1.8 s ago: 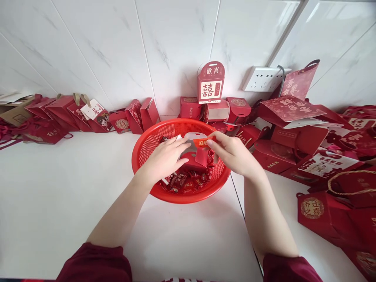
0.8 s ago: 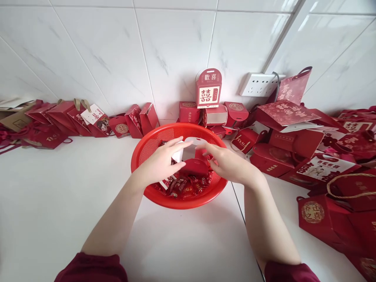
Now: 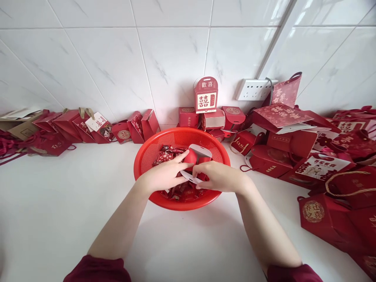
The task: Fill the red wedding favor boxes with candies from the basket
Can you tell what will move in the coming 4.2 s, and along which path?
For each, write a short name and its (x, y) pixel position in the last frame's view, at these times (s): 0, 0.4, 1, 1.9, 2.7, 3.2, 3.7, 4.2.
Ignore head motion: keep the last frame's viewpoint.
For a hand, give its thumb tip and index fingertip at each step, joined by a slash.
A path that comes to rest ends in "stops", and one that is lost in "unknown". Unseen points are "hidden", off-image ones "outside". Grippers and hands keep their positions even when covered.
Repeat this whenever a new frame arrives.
red hexagonal favor box with gold emblem: (196, 164) (190, 167) (186, 170) (185, 167) (189, 150) (109, 113) (102, 110) (115, 116)
left hand: (187, 178)/(193, 170) (189, 170)/(183, 139) (189, 175)/(190, 155) (188, 158)/(186, 145) (197, 167)/(195, 135) (128, 130)/(89, 104) (114, 114)/(88, 110) (128, 127)/(101, 114)
right hand: (198, 184)/(197, 182) (200, 166)/(196, 167) (191, 183)/(188, 151) (191, 169)/(181, 149) (203, 147)/(199, 131) (204, 152)/(213, 125) (284, 126)/(300, 104) (249, 136)/(249, 122)

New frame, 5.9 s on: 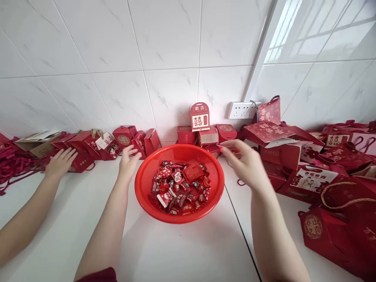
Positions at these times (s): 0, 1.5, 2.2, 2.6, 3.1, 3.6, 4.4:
red hexagonal favor box with cord handle: (186, 136) (182, 136) (185, 134) (178, 130) (168, 175) (179, 189) (179, 180)
right hand: (224, 149)/(221, 146) (174, 137)/(182, 127) (185, 130)/(190, 126) (191, 120)/(184, 123) (175, 197)/(174, 183) (184, 178)/(179, 178) (189, 190)/(188, 194)

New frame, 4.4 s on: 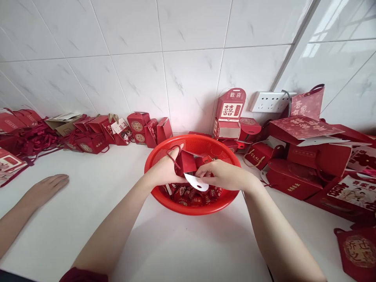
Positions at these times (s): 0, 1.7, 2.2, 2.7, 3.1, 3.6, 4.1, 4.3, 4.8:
red hexagonal favor box with cord handle: (189, 168) (196, 169) (197, 169) (200, 171) (197, 172) (199, 171) (197, 170) (192, 160) (184, 167)
left hand: (190, 182)/(184, 144) (193, 175)/(189, 175) (193, 177)/(192, 176) (193, 181)/(194, 181) (192, 183)/(195, 185) (192, 183)/(195, 185) (192, 175)/(199, 157) (189, 164)/(188, 143) (177, 153)/(175, 161)

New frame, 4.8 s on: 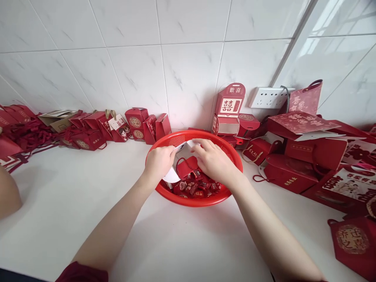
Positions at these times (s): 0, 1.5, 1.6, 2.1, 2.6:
red hexagonal favor box with cord handle: (184, 162) (187, 138) (186, 140) (192, 164) (184, 150)
left hand: (177, 148)/(174, 157) (181, 143)/(174, 131) (180, 144)/(178, 135) (185, 155)/(189, 147) (174, 140)/(175, 142)
right hand: (201, 156)/(193, 153) (203, 155)/(196, 158) (203, 157)/(194, 160) (204, 167)/(194, 171) (219, 167)/(217, 173)

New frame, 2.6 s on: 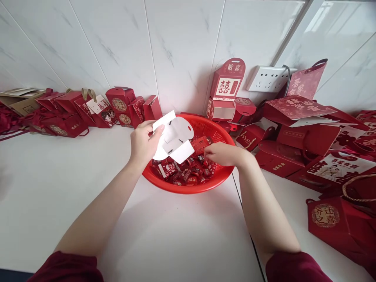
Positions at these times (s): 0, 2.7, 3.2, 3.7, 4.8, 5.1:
red hexagonal favor box with cord handle: (173, 138) (174, 145) (174, 145) (179, 149) (187, 157) (186, 162)
red wrapped candy: hidden hidden hidden hidden (194, 153) (182, 155)
right hand: (210, 155)/(208, 161) (210, 153)/(214, 159) (196, 174)/(195, 182) unknown

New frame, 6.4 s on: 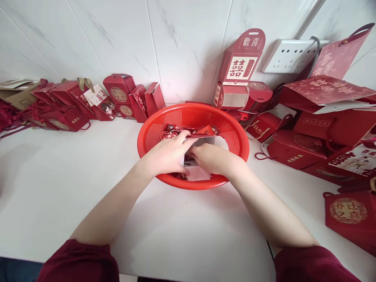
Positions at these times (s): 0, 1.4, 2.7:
red hexagonal favor box with cord handle: (199, 158) (188, 126) (182, 127)
left hand: (188, 173)/(200, 138) (185, 138)/(174, 119) (176, 132)/(171, 117)
right hand: (198, 156)/(194, 160) (192, 171)/(194, 175) (186, 168)/(178, 164)

